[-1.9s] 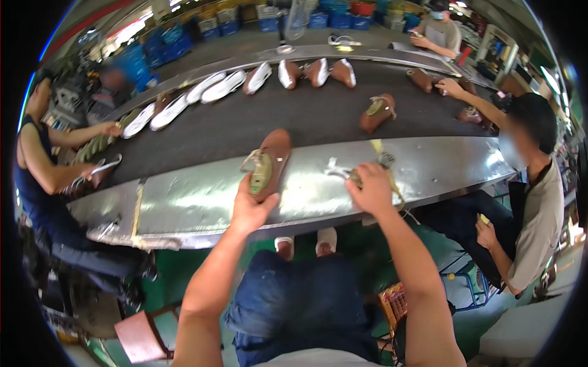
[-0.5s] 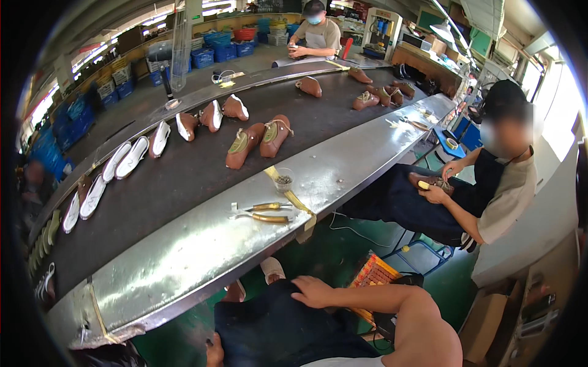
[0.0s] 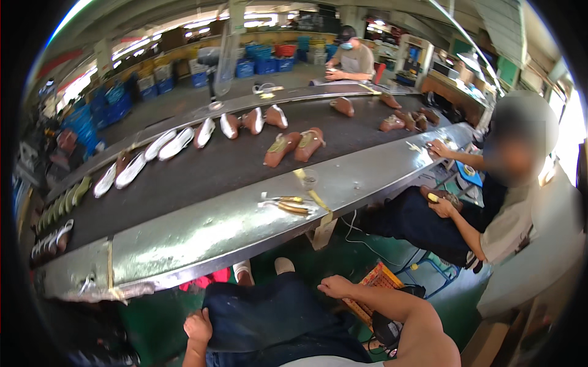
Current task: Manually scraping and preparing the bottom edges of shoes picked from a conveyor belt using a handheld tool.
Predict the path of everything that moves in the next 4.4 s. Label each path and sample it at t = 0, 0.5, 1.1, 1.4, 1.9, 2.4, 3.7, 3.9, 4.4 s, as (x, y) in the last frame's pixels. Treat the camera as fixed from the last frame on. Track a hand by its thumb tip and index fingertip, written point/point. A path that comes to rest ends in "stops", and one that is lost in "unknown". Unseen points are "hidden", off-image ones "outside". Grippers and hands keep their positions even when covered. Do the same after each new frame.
left hand: (205, 310)/(202, 315) (209, 319)/(202, 324) (215, 228)/(204, 216) (220, 219)/(206, 212) unknown
right hand: (318, 290)/(325, 290) (324, 298)/(331, 298) outside/(213, 360) outside outside outside outside (213, 344)/(198, 327) (290, 224)/(289, 207)

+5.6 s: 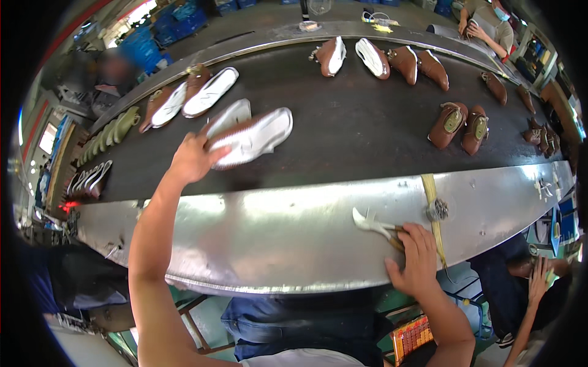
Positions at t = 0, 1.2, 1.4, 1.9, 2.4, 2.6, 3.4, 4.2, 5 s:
metal lasting pliers with yellowish handles: (384, 229) (352, 322) (329, 342) (327, 326) (337, 332) (323, 328) (355, 324) (395, 336) (352, 302)
brown shoe with white underside: (253, 139) (288, 354) (293, 354) (297, 351) (316, 348) (313, 348) outside outside (330, 337)
brown shoe with white underside: (227, 120) (186, 202) stops
left hand: (224, 152)/(207, 129) (295, 324)/(278, 290) (300, 325)/(295, 297) (299, 315)/(302, 297) (308, 306)/(312, 290) (298, 300)/(299, 292) (305, 359)/(279, 327) outside (312, 318)/(317, 314)
right hand: (391, 260)/(403, 236) (347, 341)/(345, 330) (328, 356)/(326, 349) (326, 338)/(331, 337) (337, 344)/(340, 337) (323, 338)/(328, 331) (348, 345)/(351, 331) (357, 360)/(363, 342) (336, 320)/(344, 310)

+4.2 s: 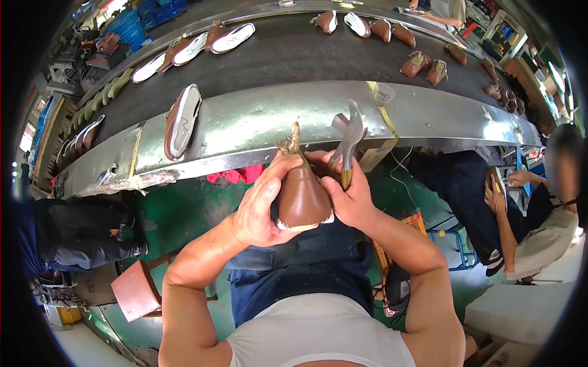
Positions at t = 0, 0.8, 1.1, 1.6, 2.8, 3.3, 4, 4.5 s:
metal lasting pliers with yellowish handles: (347, 147) (320, 207) (319, 214) (333, 219) (323, 234) (333, 233) (327, 217) (346, 225)
brown shoe with white underside: (301, 191) (296, 229) (296, 231) (310, 230) (309, 230) (313, 229) (311, 230) (304, 220)
left hand: (317, 221)/(277, 180) (286, 226)/(289, 225) (284, 237)/(294, 227) (302, 246)/(308, 221) (291, 231)/(292, 226) (307, 241)/(307, 221) (308, 248)/(296, 225) (291, 245)/(280, 212)
right hand: (322, 179)/(323, 157) (308, 224)/(314, 220) (308, 240)/(314, 226) (327, 232)/(323, 230) (344, 243)/(333, 224) (346, 243)/(343, 232) (334, 228)/(342, 229) (348, 236)/(347, 241)

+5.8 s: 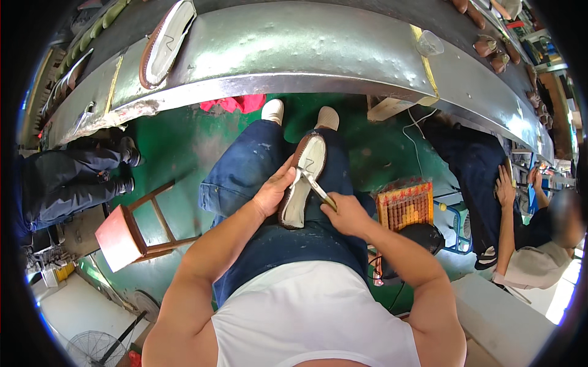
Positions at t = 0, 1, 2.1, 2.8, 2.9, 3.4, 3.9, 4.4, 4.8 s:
metal lasting pliers with yellowish handles: (318, 189) (327, 162) (347, 219) (363, 99) (371, 58) (365, 52) (370, 53) (352, 123) (306, 179)
brown shoe with white underside: (303, 179) (308, 180) (309, 183) (274, 150) (278, 29) outside outside stops
brown shoe with white underside: (167, 44) (167, 44) (167, 44) (167, 44) (167, 44) (167, 44) (148, 78) (274, 177) (282, 178)
left hand: (295, 167)/(302, 156) (306, 174)/(291, 149) (297, 205)/(289, 176) (248, 169)/(260, 135) (239, 67)/(247, 47) outside (170, 30)/(170, 35) (276, 152)/(268, 125) (274, 142)/(279, 127)
right hand: (322, 209)/(328, 207) (332, 175)/(334, 185) (358, 232)/(362, 234) (372, 121)/(383, 104) (378, 75)/(390, 59) (371, 67)/(385, 53) (376, 67)/(388, 54) (343, 148)/(341, 148) (302, 202)/(297, 200)

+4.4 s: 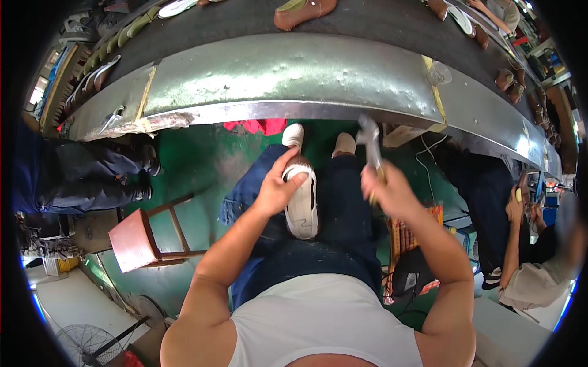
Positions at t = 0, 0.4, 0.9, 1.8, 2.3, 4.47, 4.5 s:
metal lasting pliers with yellowish handles: (373, 152) (329, 201) (324, 197) (322, 188) (351, 196) (367, 174) (366, 173)
brown shoe with white underside: (300, 198) (307, 199) (305, 199) (302, 199) (320, 234) (337, 199) (335, 198)
left hand: (304, 175)/(297, 150) (302, 166)/(307, 152) (301, 166)/(305, 151) (298, 175)/(301, 160) (318, 253)/(318, 209) (331, 204)/(322, 184) (333, 204)/(323, 184)
right hand: (365, 174)/(362, 174) (324, 222)/(319, 220) (324, 212)/(316, 212) (329, 206)/(332, 194) (335, 220)/(335, 207) (352, 176)/(347, 177) (349, 176)/(346, 177)

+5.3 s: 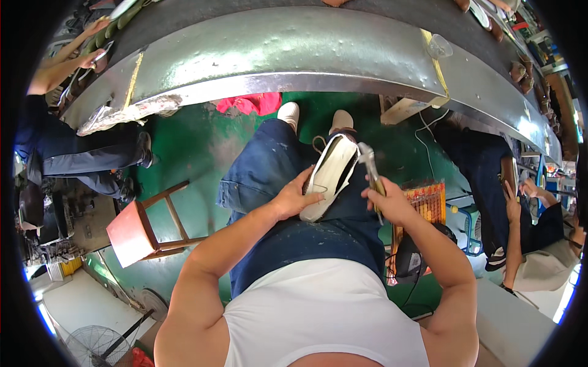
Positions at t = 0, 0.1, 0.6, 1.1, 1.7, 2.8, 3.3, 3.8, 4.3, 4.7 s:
metal lasting pliers with yellowish handles: (372, 174) (360, 190) (342, 188) (342, 191) (361, 179) (373, 168) (356, 188) (348, 186) (351, 179) (340, 188)
brown shoe with white underside: (329, 177) (330, 178) (334, 180) (328, 177) (331, 177) (328, 153) (321, 180) (331, 182) stops
left hand: (323, 198)/(313, 169) (323, 199)/(314, 170) (324, 192)/(320, 169) (309, 166)/(314, 170) (326, 182)/(333, 161) (311, 167)/(303, 127) (315, 185)/(313, 175) (318, 180)/(314, 183) (312, 177)/(315, 169) (313, 180)/(313, 172)
right hand: (367, 193)/(366, 183) (366, 210)/(362, 192) (364, 203)/(362, 191) (357, 208)/(354, 186) (370, 198)/(372, 194) (373, 177)/(368, 186) (361, 210)/(365, 210) (356, 207)/(361, 209) (371, 198)/(376, 197) (357, 205)/(365, 201)

